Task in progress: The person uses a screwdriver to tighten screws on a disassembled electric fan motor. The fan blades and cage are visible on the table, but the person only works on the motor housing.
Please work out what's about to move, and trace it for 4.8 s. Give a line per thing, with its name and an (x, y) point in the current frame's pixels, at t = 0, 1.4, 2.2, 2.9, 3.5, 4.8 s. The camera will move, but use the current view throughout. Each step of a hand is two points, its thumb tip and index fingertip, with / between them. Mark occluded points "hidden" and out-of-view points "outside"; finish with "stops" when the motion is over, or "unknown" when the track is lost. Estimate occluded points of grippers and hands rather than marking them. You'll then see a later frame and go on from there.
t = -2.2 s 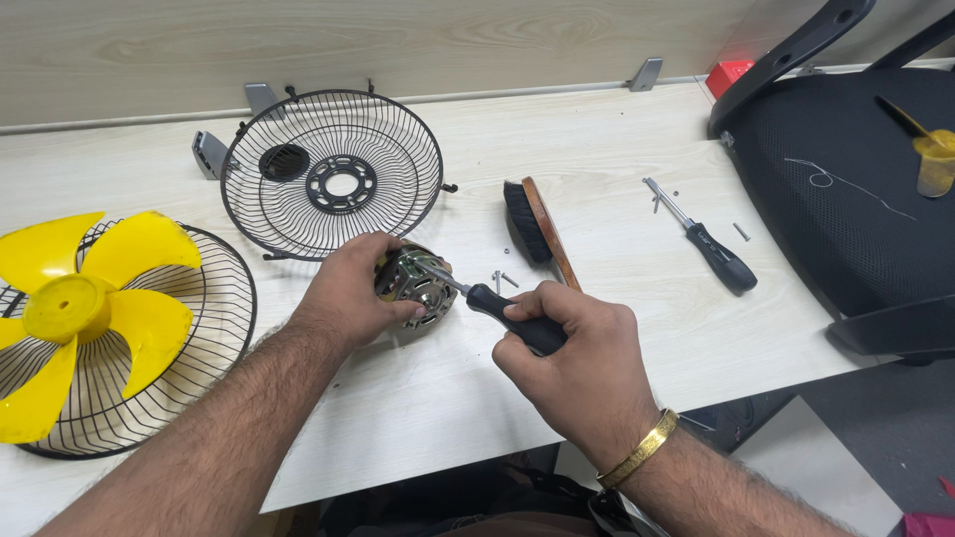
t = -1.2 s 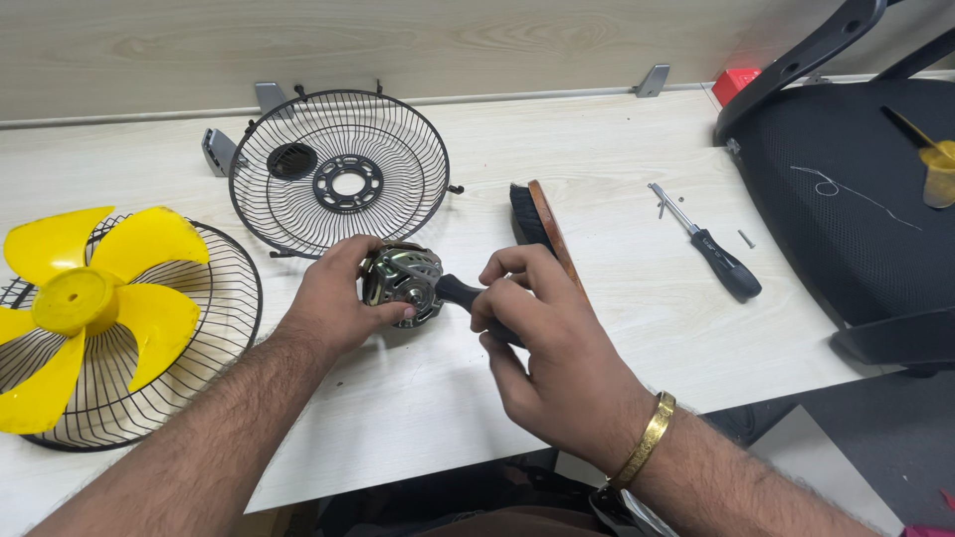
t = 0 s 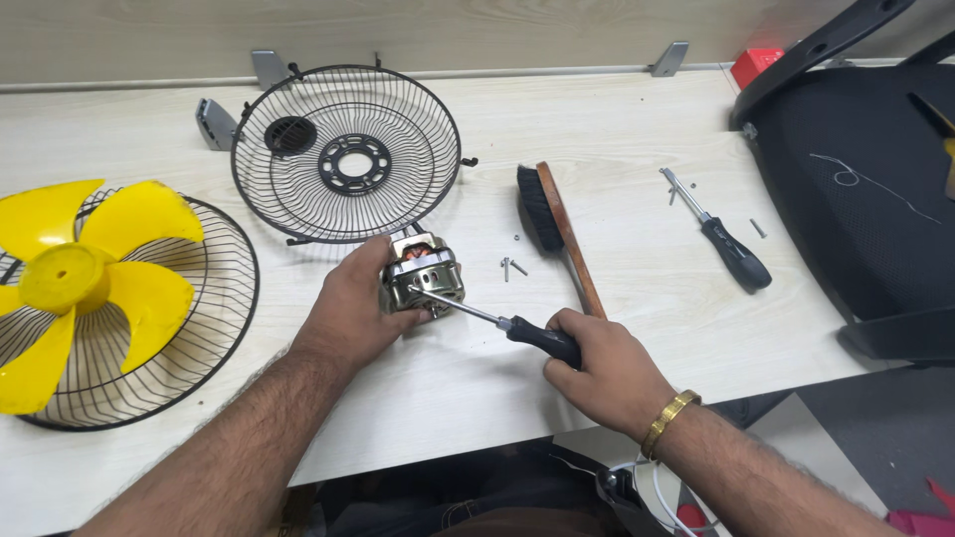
metal fan motor: (422, 274) (406, 291) (407, 283) stops
black-handled screwdriver: (510, 325) (519, 265) (439, 285) (429, 293) (425, 305) (420, 317)
left hand: (427, 316)/(403, 264) (413, 291)/(386, 258) (414, 280)/(390, 245) stops
right hand: (554, 366)/(557, 351) (550, 280)/(569, 242) (457, 307)/(477, 296) (443, 327)/(453, 314) (437, 355)/(444, 347) (423, 366)/(435, 363)

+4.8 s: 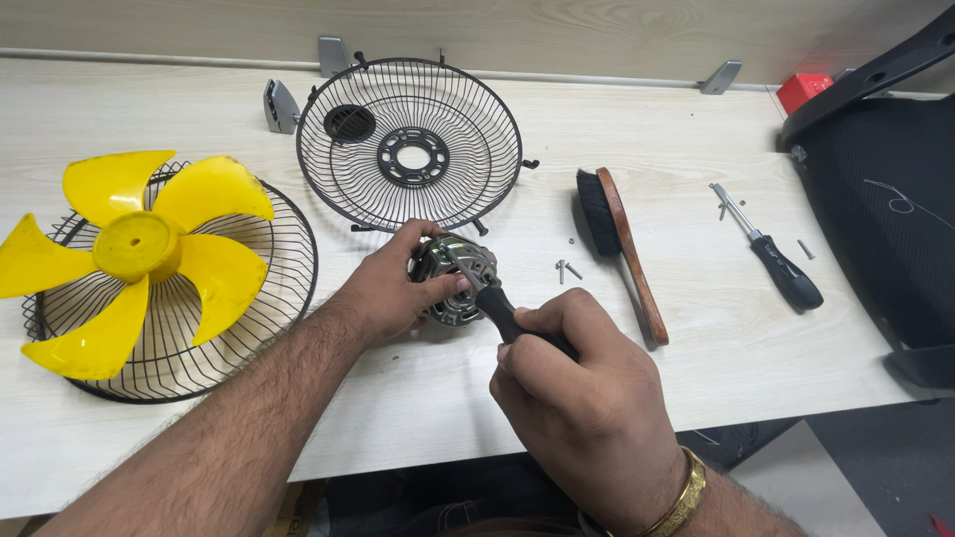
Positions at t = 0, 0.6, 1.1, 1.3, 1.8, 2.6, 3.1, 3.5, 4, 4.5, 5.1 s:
black-handled screwdriver: (497, 307) (497, 304) (496, 303) (497, 305) (497, 312) (516, 305) (517, 305) (515, 303) (515, 291) (510, 272) (515, 271)
right hand: (496, 359)/(512, 356) (498, 357)/(518, 357) (497, 356)/(518, 355) (495, 357)/(518, 357) (525, 392)/(527, 353) (573, 370)/(559, 338) (545, 374)/(563, 325) (530, 349)/(554, 308) (537, 341)/(567, 295) (538, 324)/(527, 284) (531, 308)/(562, 253)

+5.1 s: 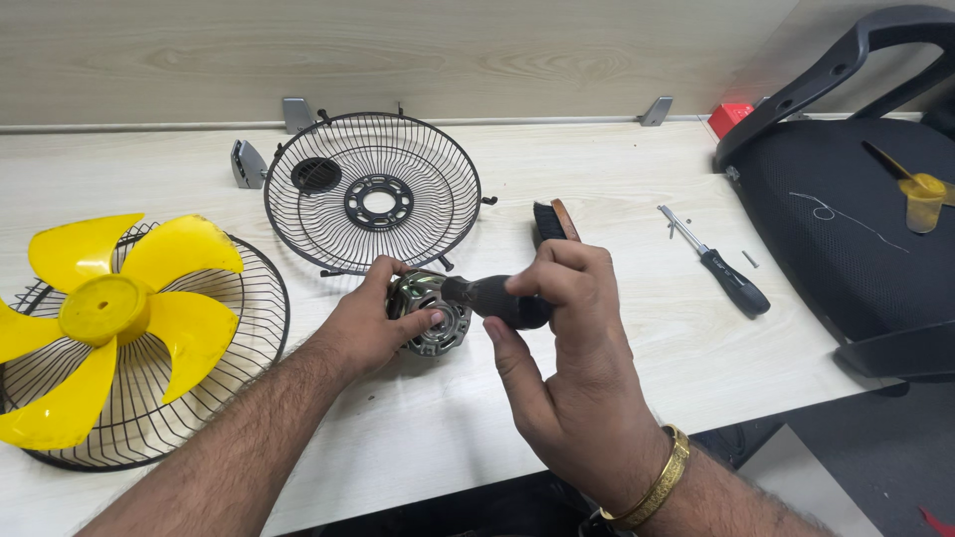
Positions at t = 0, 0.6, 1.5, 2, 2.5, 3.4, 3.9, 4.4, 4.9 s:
metal fan motor: (428, 312) (430, 312) (412, 294) (408, 289) (422, 301) (415, 301) (444, 327) (452, 329) (454, 331)
black-handled screwdriver: (475, 294) (476, 296) (417, 315) (393, 341) (413, 361) (513, 301) (479, 279) stops
left hand: (436, 309)/(407, 275) (435, 311)/(401, 273) (414, 314)/(374, 291) (416, 307)/(381, 301) (418, 351)/(385, 314) (405, 323)/(377, 302) (447, 345)/(416, 302) (367, 124)/(356, 125) (288, 23)/outside
right hand: (492, 328)/(513, 274) (507, 321)/(514, 290) (435, 357)/(434, 323) (389, 421)/(399, 372) (426, 405)/(424, 369) (590, 331)/(587, 333) (482, 349)/(475, 282) (462, 367)/(463, 299) (467, 368)/(466, 301)

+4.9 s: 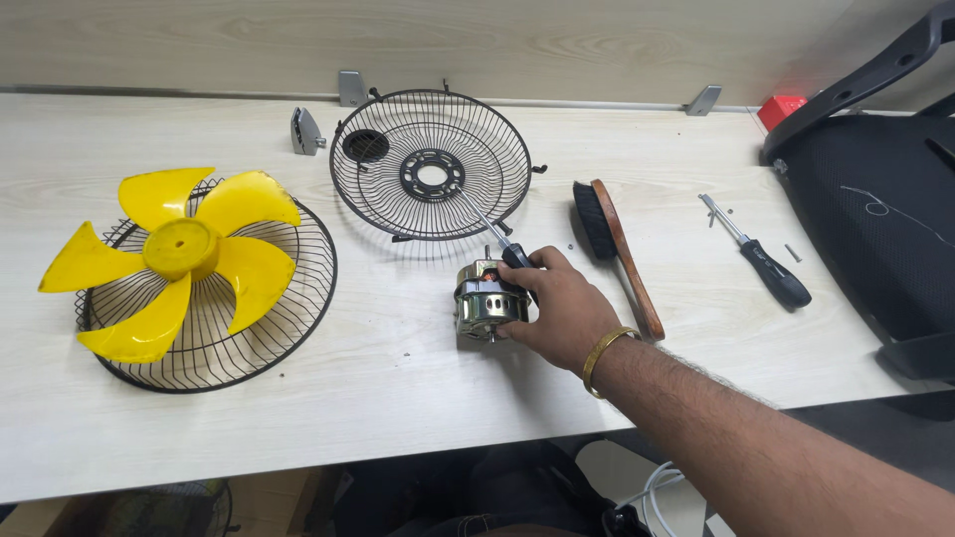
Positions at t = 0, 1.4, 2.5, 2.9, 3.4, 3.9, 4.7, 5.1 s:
metal fan motor: (489, 300) (488, 290) (503, 296) (496, 304) (492, 300) (476, 278) stops
black-handled screwdriver: (512, 254) (512, 254) (512, 254) (512, 254) (542, 252) (553, 261) (547, 276) (545, 278)
left hand: outside (377, 265)/(358, 177) (520, 350)/(485, 260) (523, 337)/(475, 278) (516, 319)/(467, 274) (501, 284)/(451, 256) (501, 283)/(447, 240) (502, 281)/(453, 239)
right hand: (501, 336)/(502, 273) (493, 327)/(499, 262) (517, 321)/(515, 271) (521, 311)/(510, 281) (552, 297)/(536, 258) (590, 304)/(580, 272) (573, 311)/(572, 283) (574, 311)/(573, 284)

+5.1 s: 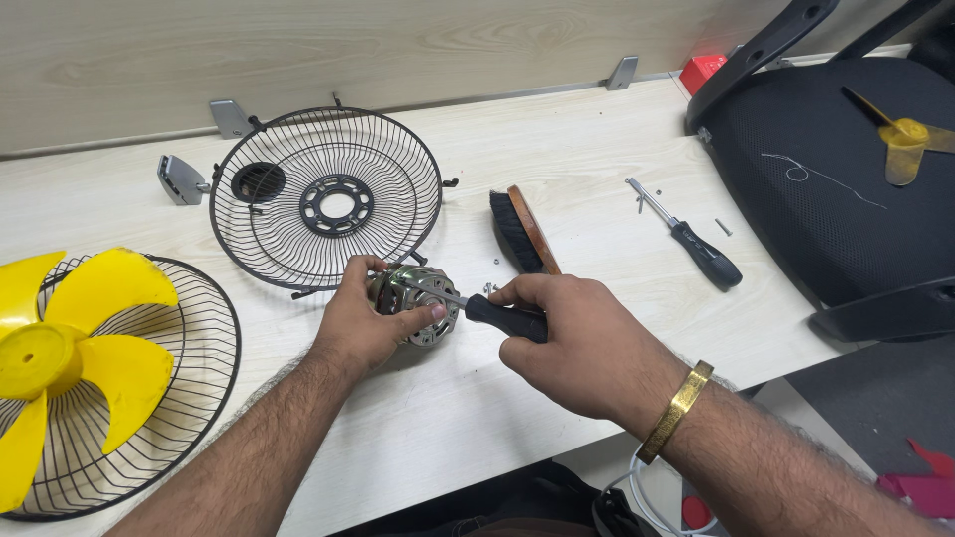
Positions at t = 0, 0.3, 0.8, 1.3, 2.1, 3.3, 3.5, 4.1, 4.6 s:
right hand: (509, 350)/(510, 312) (511, 346)/(510, 308) (509, 345)/(507, 311) (508, 334)/(503, 312) (514, 323)/(501, 320) (517, 341)/(505, 326) (514, 344)/(503, 327) (510, 337)/(500, 326) (512, 336)/(503, 326)

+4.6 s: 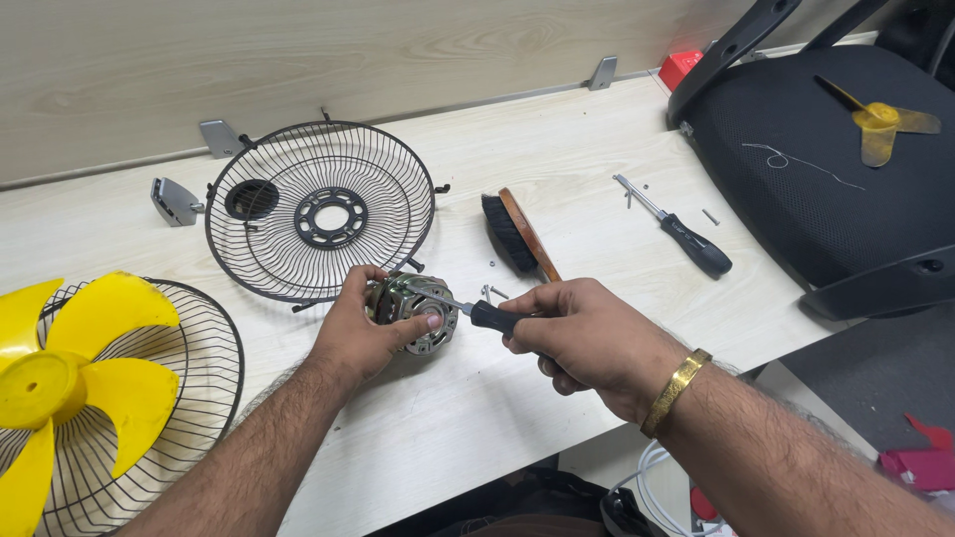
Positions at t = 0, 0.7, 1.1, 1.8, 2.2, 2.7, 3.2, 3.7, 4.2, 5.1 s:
black-handled screwdriver: (483, 315) (477, 317) (471, 317) (469, 316) (471, 289) (455, 285) (439, 273) (433, 259) (440, 268) (452, 245)
left hand: (438, 319)/(385, 276) (434, 318)/(380, 275) (433, 321)/(380, 276) (431, 325)/(376, 277) (435, 321)/(380, 278) (434, 322)/(384, 278) (436, 327)/(391, 279) (435, 334)/(382, 287) (428, 322)/(366, 290) (444, 313)/(374, 292)
right hand: (510, 336)/(501, 327) (499, 342)/(492, 336) (489, 348)/(491, 334) (512, 306)/(516, 282) (517, 296)/(541, 267) (518, 272)/(534, 247) (490, 271)/(503, 232) (444, 280)/(462, 231) (447, 304)/(464, 267) (479, 253)/(480, 202)

